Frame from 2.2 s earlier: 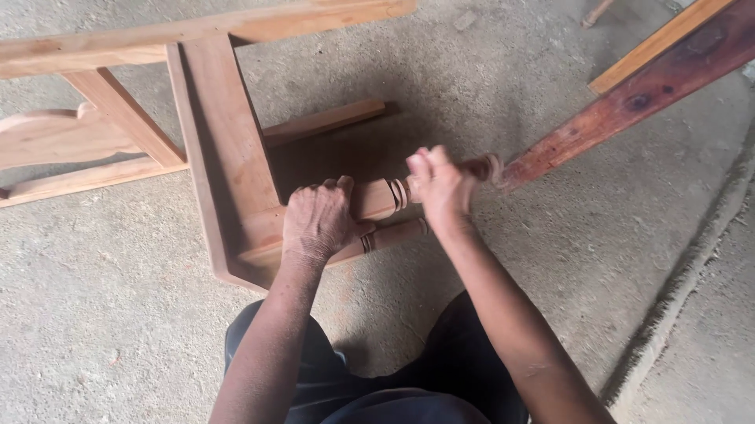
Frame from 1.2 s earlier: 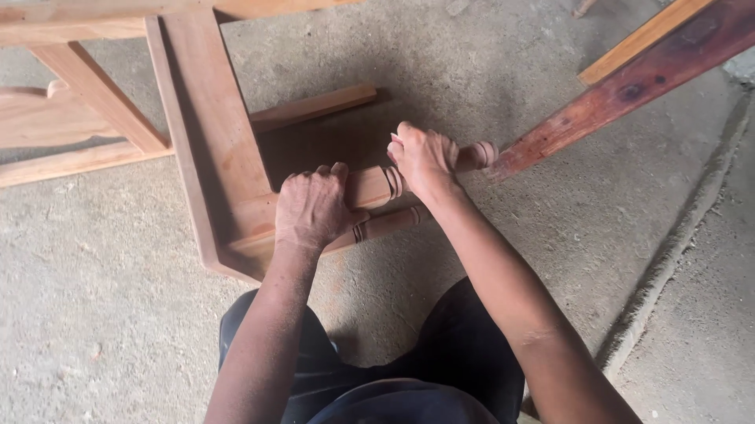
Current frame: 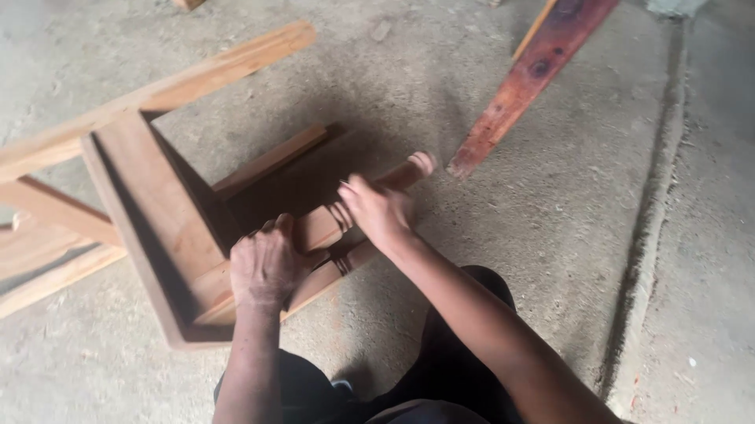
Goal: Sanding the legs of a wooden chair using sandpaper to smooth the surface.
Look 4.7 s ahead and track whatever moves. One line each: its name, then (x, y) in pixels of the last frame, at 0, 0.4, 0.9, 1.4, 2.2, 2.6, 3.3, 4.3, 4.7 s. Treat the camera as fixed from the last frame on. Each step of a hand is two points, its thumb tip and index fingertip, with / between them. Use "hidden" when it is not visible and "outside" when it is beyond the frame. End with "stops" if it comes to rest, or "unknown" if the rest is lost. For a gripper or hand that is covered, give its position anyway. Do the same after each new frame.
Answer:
wooden chair: (165, 221) (157, 220) (153, 212) (154, 216) (151, 207) (157, 211) (160, 211) (160, 214) (154, 209)
pink sandpaper piece: (347, 186) (364, 200) (366, 176) (370, 165) (344, 180) (354, 198) (354, 179) (357, 202) (344, 183)
right hand: (346, 188)/(354, 186) (357, 200)/(372, 206) (370, 181)/(367, 175) (363, 172)/(373, 178) (336, 187)/(351, 184) (343, 193)/(362, 196) (346, 179)/(358, 178) (345, 191)/(364, 205) (340, 177)/(359, 179)

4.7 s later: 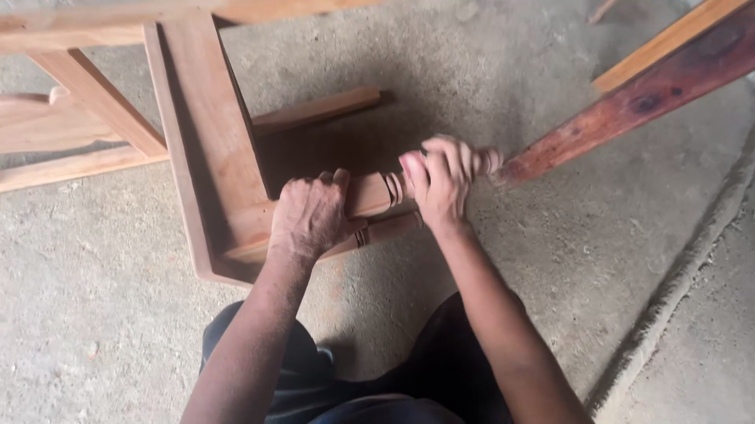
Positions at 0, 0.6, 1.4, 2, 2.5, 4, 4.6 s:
pink sandpaper piece: (412, 161) (417, 162) (451, 151) (431, 204) (410, 158) (397, 159) (386, 155)
right hand: (411, 154)/(427, 162) (408, 138)/(422, 143) (441, 151)/(449, 165) (419, 193)/(430, 202) (401, 157)/(415, 161) (382, 163)/(398, 166) (382, 150)/(398, 164)

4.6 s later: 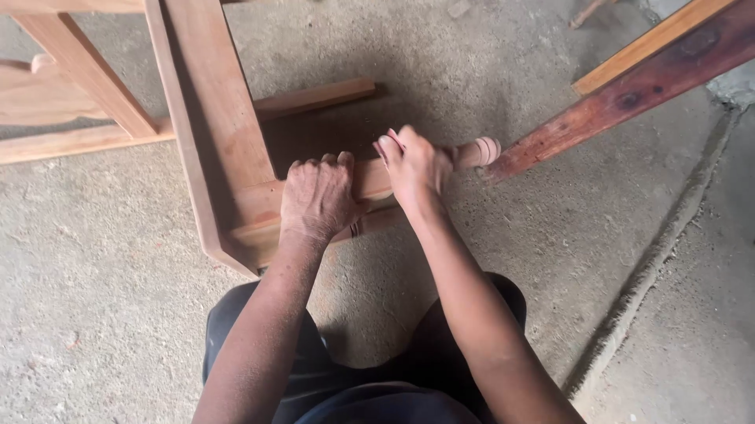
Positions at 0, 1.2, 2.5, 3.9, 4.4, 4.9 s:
wooden chair: (222, 108) (235, 118) (235, 125) (219, 112) stops
pink sandpaper piece: (390, 141) (392, 138) (385, 139) (405, 160) (402, 166) (433, 198)
right hand: (387, 136)/(401, 151) (387, 134)/(402, 146) (386, 143)/(394, 157) (393, 160)/(403, 165) (395, 159)/(402, 165) (418, 196)/(421, 209)

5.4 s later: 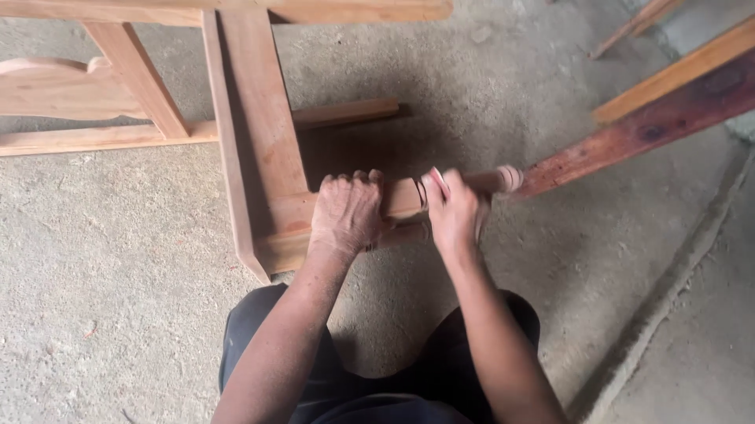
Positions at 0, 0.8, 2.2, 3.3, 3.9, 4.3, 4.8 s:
wooden chair: (262, 120) (261, 126) (284, 131) (277, 129) stops
pink sandpaper piece: (438, 181) (437, 202) (430, 187) (452, 233) (409, 171) (413, 168) (425, 169)
left hand: (388, 227)/(366, 183) (390, 227)/(365, 187) (404, 235)/(374, 188) stops
right hand: (427, 176)/(438, 182) (430, 193)/(432, 203) (428, 181)/(433, 202) (449, 220)/(456, 242) (408, 168)/(423, 170) (409, 168)/(425, 174) (421, 169)/(433, 182)

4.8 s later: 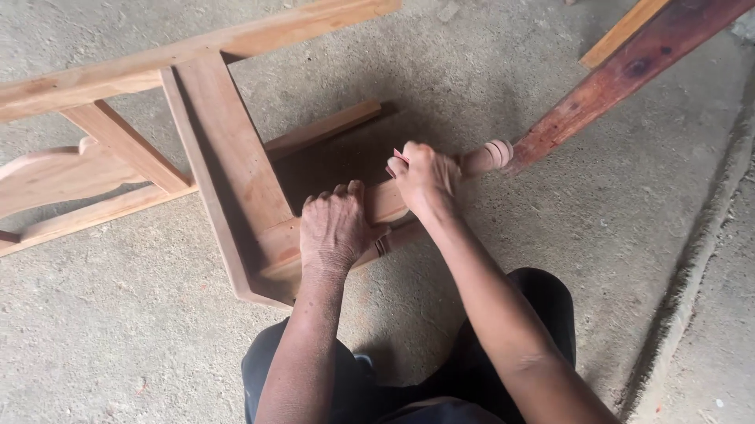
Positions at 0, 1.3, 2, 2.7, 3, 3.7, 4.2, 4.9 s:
wooden chair: (238, 153) (233, 149) (234, 155) (237, 152) (229, 147) (234, 149) (235, 150) (207, 153)
pink sandpaper piece: (399, 157) (415, 178) (395, 155) (392, 154) (440, 193) (406, 145) (436, 194) (446, 230)
left hand: (386, 231)/(353, 193) (382, 228)/(349, 192) (380, 229)/(347, 194) (381, 230)/(349, 193) (380, 232)/(349, 195) (383, 230)/(348, 191) (381, 230)/(348, 194) (442, 238)/(435, 199)
right hand: (394, 158)/(410, 167) (413, 171)/(420, 178) (387, 165)/(404, 160) (384, 172)/(402, 168) (420, 193)/(432, 209) (400, 147)/(415, 151) (426, 187)/(442, 204) (434, 212)/(434, 221)

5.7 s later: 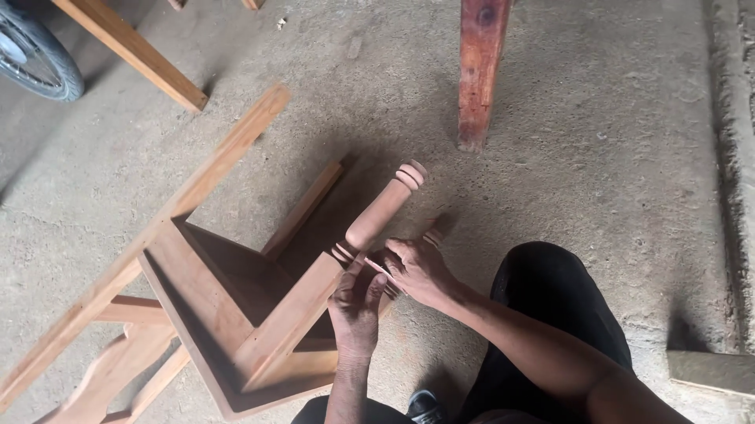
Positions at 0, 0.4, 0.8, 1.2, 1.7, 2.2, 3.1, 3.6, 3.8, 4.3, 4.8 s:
wooden chair: (210, 294) (210, 294) (210, 294) (210, 294) (180, 286) (194, 276) (178, 291) (176, 292) (176, 289) (172, 296) (170, 297)
pink sandpaper piece: (377, 266) (384, 272) (393, 284) (370, 265) (294, 254) (295, 226) (297, 275) (297, 266) (324, 247) (296, 257) (308, 268)
left hand: (385, 279)/(366, 254) (390, 285)/(377, 261) (389, 286)/(385, 277) (367, 281)/(374, 276) (292, 297)/(250, 271) (297, 293)/(270, 277) (301, 298)/(262, 278) (238, 284)/(243, 302) (238, 287)/(245, 304) (238, 294)/(238, 309) (231, 293)/(236, 311)
right hand: (384, 254)/(386, 253) (391, 262)/(399, 270) (384, 257)/(400, 260) (360, 275)/(346, 259) (302, 254)/(296, 237) (289, 231)/(302, 225) (296, 281)/(282, 263) (298, 264)/(292, 256) (312, 267)/(302, 255) (300, 259)/(315, 262) (292, 287)/(287, 271)

